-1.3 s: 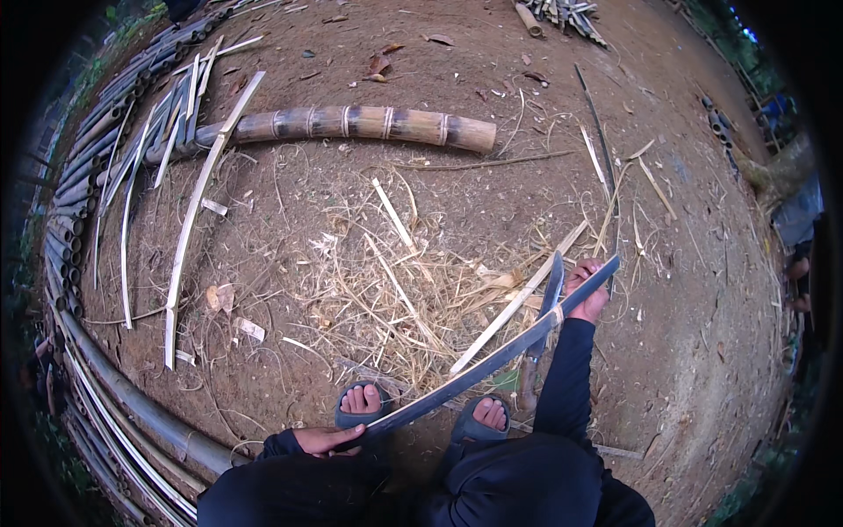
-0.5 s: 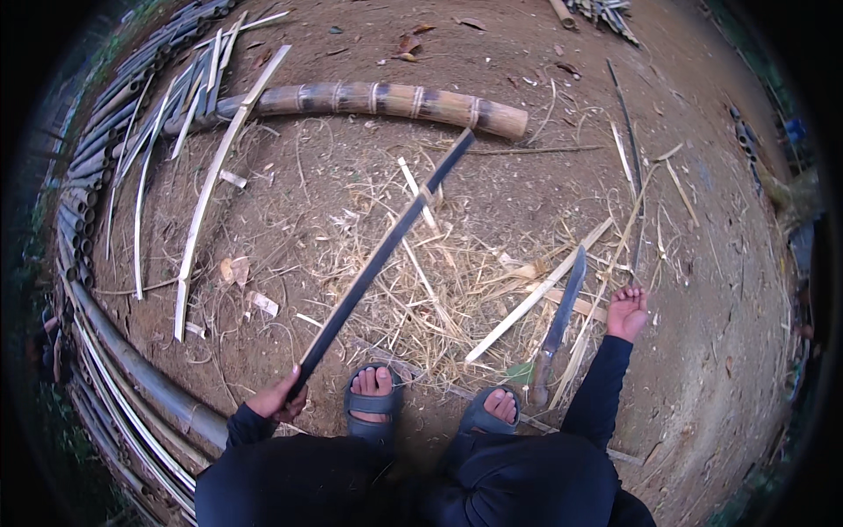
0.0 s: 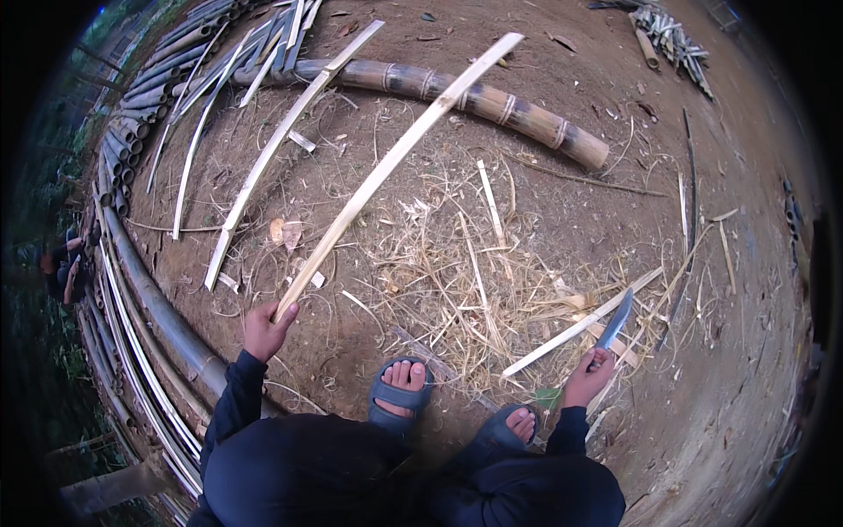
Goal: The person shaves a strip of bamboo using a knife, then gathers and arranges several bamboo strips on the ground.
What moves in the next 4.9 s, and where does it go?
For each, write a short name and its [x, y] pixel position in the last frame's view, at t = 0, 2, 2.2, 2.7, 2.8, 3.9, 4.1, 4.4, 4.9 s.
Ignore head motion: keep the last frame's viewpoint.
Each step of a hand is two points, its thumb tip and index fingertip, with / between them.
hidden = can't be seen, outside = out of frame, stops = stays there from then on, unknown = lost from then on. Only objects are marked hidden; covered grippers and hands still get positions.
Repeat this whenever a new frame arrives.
shaved bamboo strip with dark skin: [389, 165] [286, 119] [286, 119] [286, 119] [286, 119] [286, 119] [286, 119] hidden hidden
left hand: [294, 308]/[282, 322] outside/[242, 19] unknown

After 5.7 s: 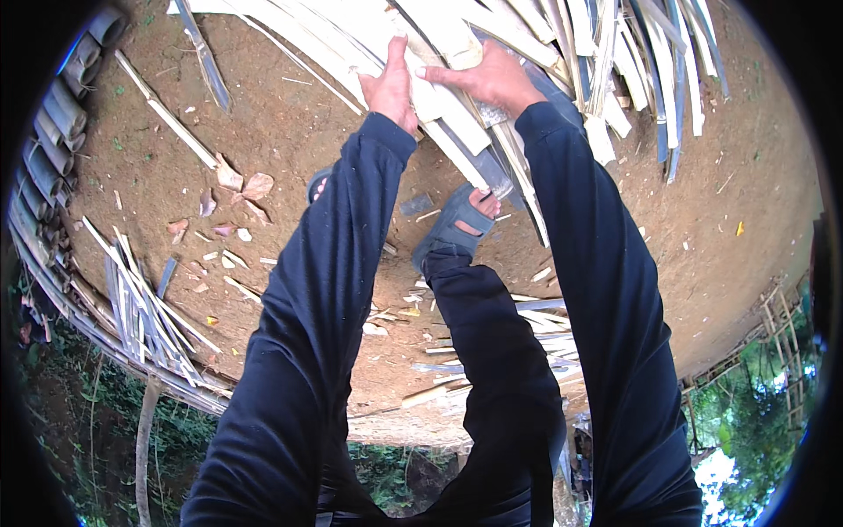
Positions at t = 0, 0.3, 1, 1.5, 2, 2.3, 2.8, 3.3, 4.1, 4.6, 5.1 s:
bundle of split bamboo strips: [421, 46] [410, 46] [400, 59] [388, 72] [337, 79] [307, 101] [322, 230] [375, 442] [332, 490] stops
left hand: [406, 37]/[381, 61] [407, 46]/[379, 55] [390, 55]/[388, 57] [371, 64]/[380, 64] [319, 88]/[348, 92] [297, 139]/[323, 138] [319, 278]/[348, 261] [358, 453]/[364, 434] [301, 505]/[293, 490] [307, 511]/[302, 499] [321, 507]/[317, 500]
right hand: [427, 77]/[471, 49] [425, 72]/[455, 66] [418, 94]/[428, 76] [394, 110]/[421, 100] [340, 142]/[383, 137] [325, 202]/[366, 191] [353, 347]/[387, 327] [365, 491]/[383, 477] [286, 521]/[281, 507] outside/[285, 515] [315, 519]/[302, 511]

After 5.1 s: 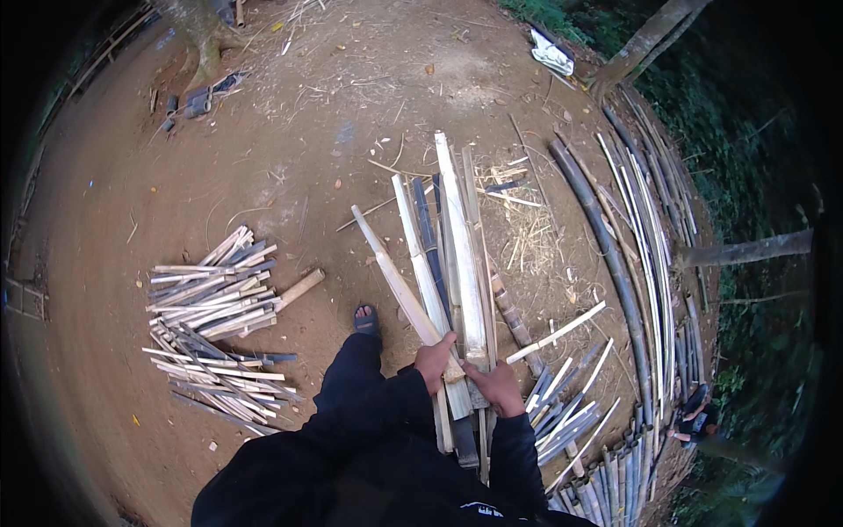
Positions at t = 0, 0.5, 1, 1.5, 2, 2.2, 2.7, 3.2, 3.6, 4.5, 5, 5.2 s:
bundle of split bamboo strips: [445, 290] [444, 199] [430, 104] [402, 42] [377, 35] [366, 54] [370, 47] stops
wide bamboo strip with dark skin: hidden hidden hidden hidden hidden hidden [370, 90] [370, 90] [370, 90] [380, 85] [394, 86] [394, 86]
long pale bamboo strip: hidden hidden hidden hidden hidden hidden [369, 81] [369, 81] [369, 81] [378, 81] [394, 76] [394, 76]
pale bamboo strip with dark back: hidden hidden hidden hidden hidden hidden [372, 36] [372, 36] [372, 36] [372, 36] [372, 36] [361, 51]
left hand: [449, 335]/[448, 339] [468, 176]/[468, 195] [456, 54]/[459, 67] outside outside [408, 7]/[416, 13] [478, 33]/[478, 46] [472, 36]/[463, 47] [448, 31]/[442, 36] [450, 27]/[446, 33] [440, 19]/[436, 25] [431, 14]/[427, 19]
right hand: [460, 365]/[480, 367] [483, 200]/[496, 211] [478, 55]/[490, 64] outside outside outside [483, 22]/[484, 24] [442, 31]/[441, 30] [407, 45]/[399, 42] [415, 53]/[414, 53] [373, 56]/[367, 55] [355, 51]/[344, 51]

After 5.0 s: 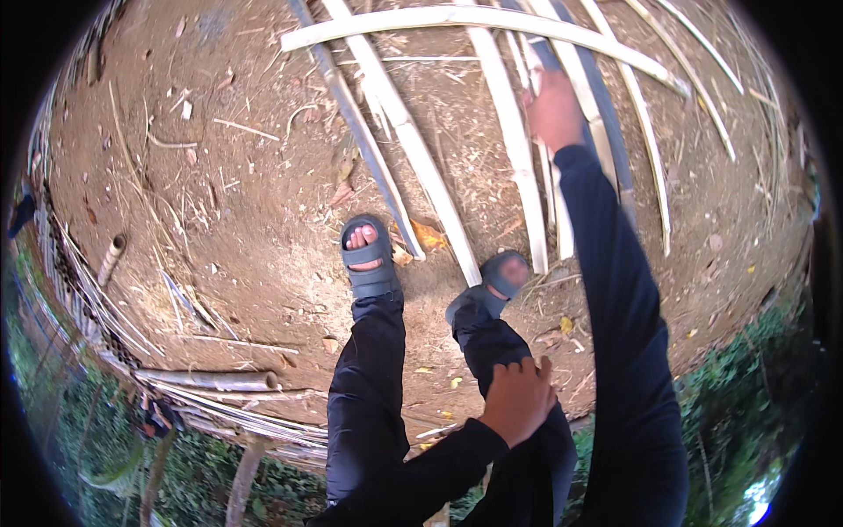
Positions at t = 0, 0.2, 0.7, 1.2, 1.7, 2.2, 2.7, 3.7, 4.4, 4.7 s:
pale bamboo strip with dark back: [507, 20] [491, 16] [387, 49] [449, 133] [449, 133] [442, 145] [433, 183] [415, 134] [498, 192] [515, 236]
broad pale bamboo strip: [508, 119] [508, 119] [508, 119] [508, 119] [505, 133] [469, 105] [455, 115] [448, 90] [524, 144] [534, 188]
left hand: [554, 388]/[543, 361] [575, 395]/[565, 359] [566, 384]/[555, 352] [536, 398]/[526, 375] [541, 418]/[534, 401] [540, 421]/[545, 400] [540, 438]/[549, 406] [489, 380]/[542, 377] [444, 241]/[398, 234] [483, 215]/[405, 210]
right hand: [534, 92]/[545, 72] [583, 52]/[582, 16] [532, 106]/[541, 94] [484, 120]/[508, 104] [512, 226]/[532, 212] [453, 212]/[476, 210] [457, 236]/[468, 238] [433, 204]/[476, 182] [508, 232]/[541, 202] [517, 251]/[547, 220]

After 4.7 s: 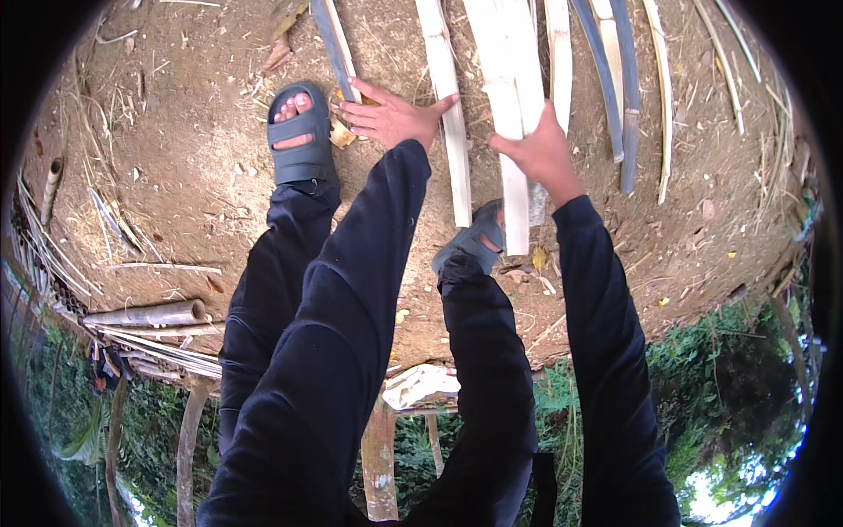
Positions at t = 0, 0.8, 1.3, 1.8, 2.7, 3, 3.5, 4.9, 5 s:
wide bamboo strip with dark skin: [331, 33] [410, 73] [366, 67] [54, 343] [88, 448] [93, 441] [104, 429] [41, 341] [41, 330]
long pale bamboo strip: [445, 82] [360, 39] outside hidden [65, 425] [78, 422] [82, 405] hidden hidden
pale bamboo strip with dark back: [501, 86] [571, 107] [639, 98] [635, 459] hidden hidden hidden [29, 337] [30, 330]
broad pale bamboo strip: [524, 59] [606, 98] [709, 52] [697, 507] hidden hidden hidden hidden hidden
orange dry leaf: [378, 98] [395, 79] [345, 69] [193, 287] [158, 463] hidden hidden hidden hidden
left hand: [452, 97]/[351, 81] [430, 102]/[394, 95] [405, 119]/[376, 110] [172, 449]/[143, 419] [165, 505]/[159, 494] [159, 499]/[158, 490] [159, 478]/[157, 472] [68, 381]/[64, 373] [66, 369]/[61, 360]
right hand: [493, 136]/[534, 108] [551, 165]/[576, 137] [617, 283]/[651, 229] [639, 470]/[682, 430] unknown

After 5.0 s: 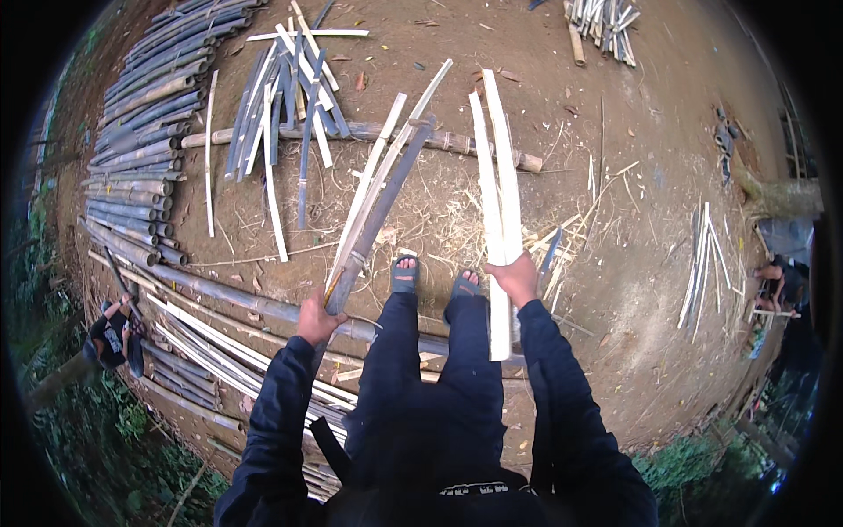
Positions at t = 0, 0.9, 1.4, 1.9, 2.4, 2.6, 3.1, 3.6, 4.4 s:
wide bamboo strip with dark skin: [378, 217] [398, 202] [425, 223] [454, 218] [460, 201] [459, 199] [454, 205] [453, 216] [443, 202]
long pale bamboo strip: [393, 155] [417, 166] [454, 189] [445, 187] [448, 184] [430, 177] [402, 178] [428, 182] [428, 182]
pale bamboo strip with dark back: [489, 211] [410, 189] stops
broad pale bamboo strip: [506, 171] [424, 223] stops
orange dry leaf: hidden [381, 215] [403, 233] [423, 249] stops
left hand: [344, 317]/[327, 292] [394, 231]/[389, 214] [417, 236]/[416, 234] [404, 230]/[402, 234] [400, 236]/[392, 236] [380, 242]/[373, 241] [366, 250]/[356, 247] [392, 252]/[392, 239] [374, 253]/[369, 246]
right hand: [483, 267]/[510, 258] [427, 229]/[432, 223] [433, 206]/[429, 208] [467, 205]/[464, 205] [466, 210]/[465, 214] [462, 202]/[461, 208] [460, 195]/[459, 200] [489, 196]/[481, 198] [523, 245]/[520, 248]

